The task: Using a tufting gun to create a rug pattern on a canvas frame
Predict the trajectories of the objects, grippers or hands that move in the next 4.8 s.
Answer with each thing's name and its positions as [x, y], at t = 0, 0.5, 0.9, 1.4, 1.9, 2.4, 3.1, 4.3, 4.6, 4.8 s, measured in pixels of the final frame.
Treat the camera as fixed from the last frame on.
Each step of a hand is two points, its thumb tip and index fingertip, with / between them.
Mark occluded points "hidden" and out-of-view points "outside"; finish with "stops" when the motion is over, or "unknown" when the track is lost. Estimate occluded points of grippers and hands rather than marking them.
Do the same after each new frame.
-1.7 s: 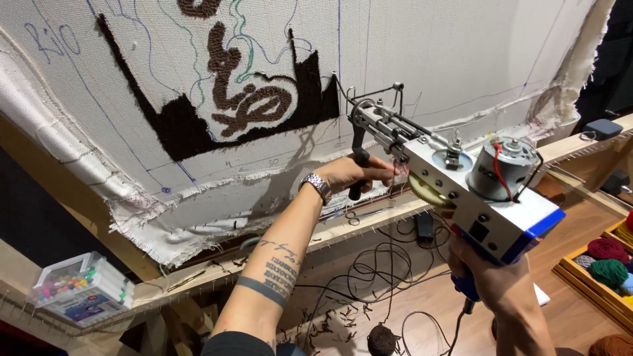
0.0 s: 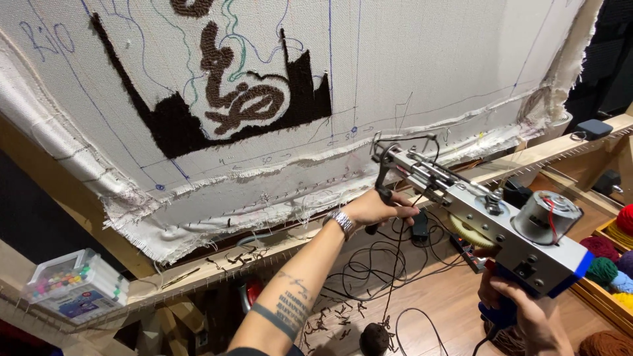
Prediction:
silver and blue tufting gun: [500, 229] [390, 210] [346, 220] [344, 216] [341, 213] [337, 214] [328, 210] [338, 211] [343, 213] [345, 214]
left hand: [415, 211]/[414, 211] [327, 233]/[331, 228] [282, 243]/[288, 244] [281, 244]/[288, 244] [278, 247]/[283, 245] [276, 245]/[285, 244] [274, 240]/[282, 250] [281, 242]/[285, 247] [285, 241]/[296, 251] [285, 239]/[297, 249]
right hand: [490, 279]/[478, 259] [435, 217]/[412, 235] [320, 124]/[324, 138] [311, 124]/[330, 129] [313, 104]/[311, 79] [318, 115]/[307, 75] [335, 196]/[336, 189] [333, 200]/[335, 184] [341, 197]/[342, 175] [347, 197]/[349, 175]

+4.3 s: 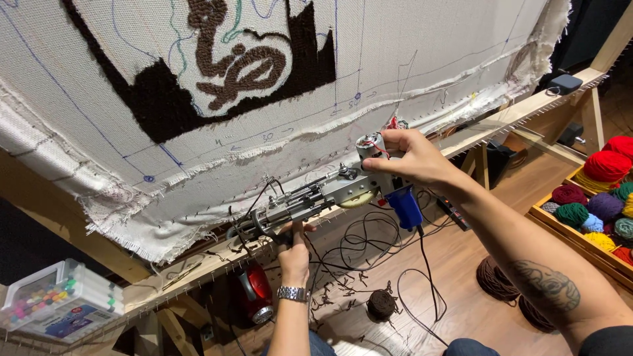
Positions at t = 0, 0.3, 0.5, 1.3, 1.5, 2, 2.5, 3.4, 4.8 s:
silver and blue tufting gun: [361, 182] [366, 184] [368, 185] [372, 186] [370, 184] [377, 179] [381, 180] [393, 179] [396, 184]
left hand: [296, 223]/[302, 227] [300, 221]/[314, 231] [302, 219]/[316, 228] [304, 219]/[317, 228] [307, 225]/[316, 230] [317, 227]/[320, 224] [319, 227]/[321, 225] [333, 221]/[337, 217] [339, 232]/[341, 234]
right hand: [364, 169]/[363, 152] [368, 166]/[366, 142] [373, 166]/[371, 142] [378, 168]/[376, 145] [380, 175]/[380, 135] [397, 169]/[397, 155] [396, 179]/[401, 164] [438, 166]/[419, 171] [414, 210]/[420, 216]

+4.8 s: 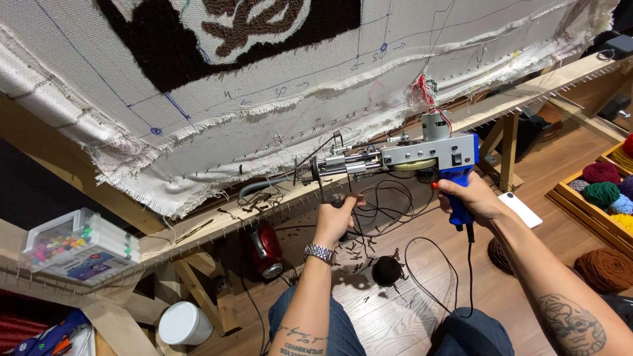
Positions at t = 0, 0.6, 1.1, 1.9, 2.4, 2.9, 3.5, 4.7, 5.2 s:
silver and blue tufting gun: [417, 153] [420, 156] [426, 150] [421, 138] [407, 134] [448, 125] [451, 89] [552, 89] [543, 92]
dark brown yarn strand: [362, 232] [362, 232] [362, 232] [393, 195] [562, 73] [582, 73] [484, 208] stops
left hand: [352, 201]/[354, 203] [354, 200]/[358, 210] [348, 200]/[353, 200] [332, 168]/[341, 165] [325, 176]/[339, 172] [351, 174]/[364, 166] [352, 154]/[361, 145] [402, 102]/[374, 114] [397, 102]/[372, 114]
right hand: [436, 182]/[441, 189] [439, 186]/[443, 191] [488, 185]/[449, 183] [447, 239]/[457, 228] [583, 29]/[591, 27] [565, 64]/[551, 63] [532, 153]/[493, 148] [565, 173]/[580, 175] [547, 170]/[562, 175]

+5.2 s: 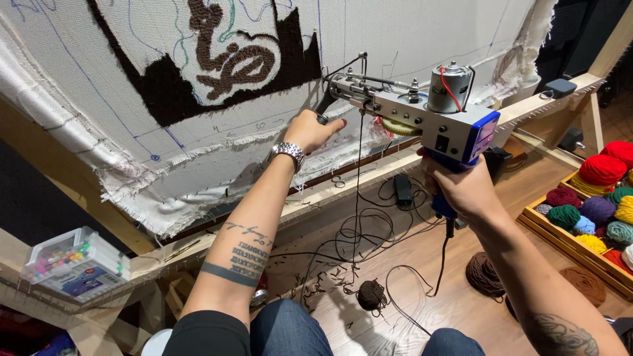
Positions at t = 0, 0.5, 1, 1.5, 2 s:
silver and blue tufting gun: [423, 117] [391, 125] [382, 123] [374, 126] [374, 127]
left hand: [341, 128]/[323, 137] [321, 119]/[309, 129] [304, 114]/[301, 120] [298, 107]/[296, 110] [293, 102]/[289, 111]
right hand: [419, 164]/[426, 167] [393, 174]/[394, 167] [377, 179]/[387, 161] [356, 158]/[361, 169] [365, 172]/[368, 153]

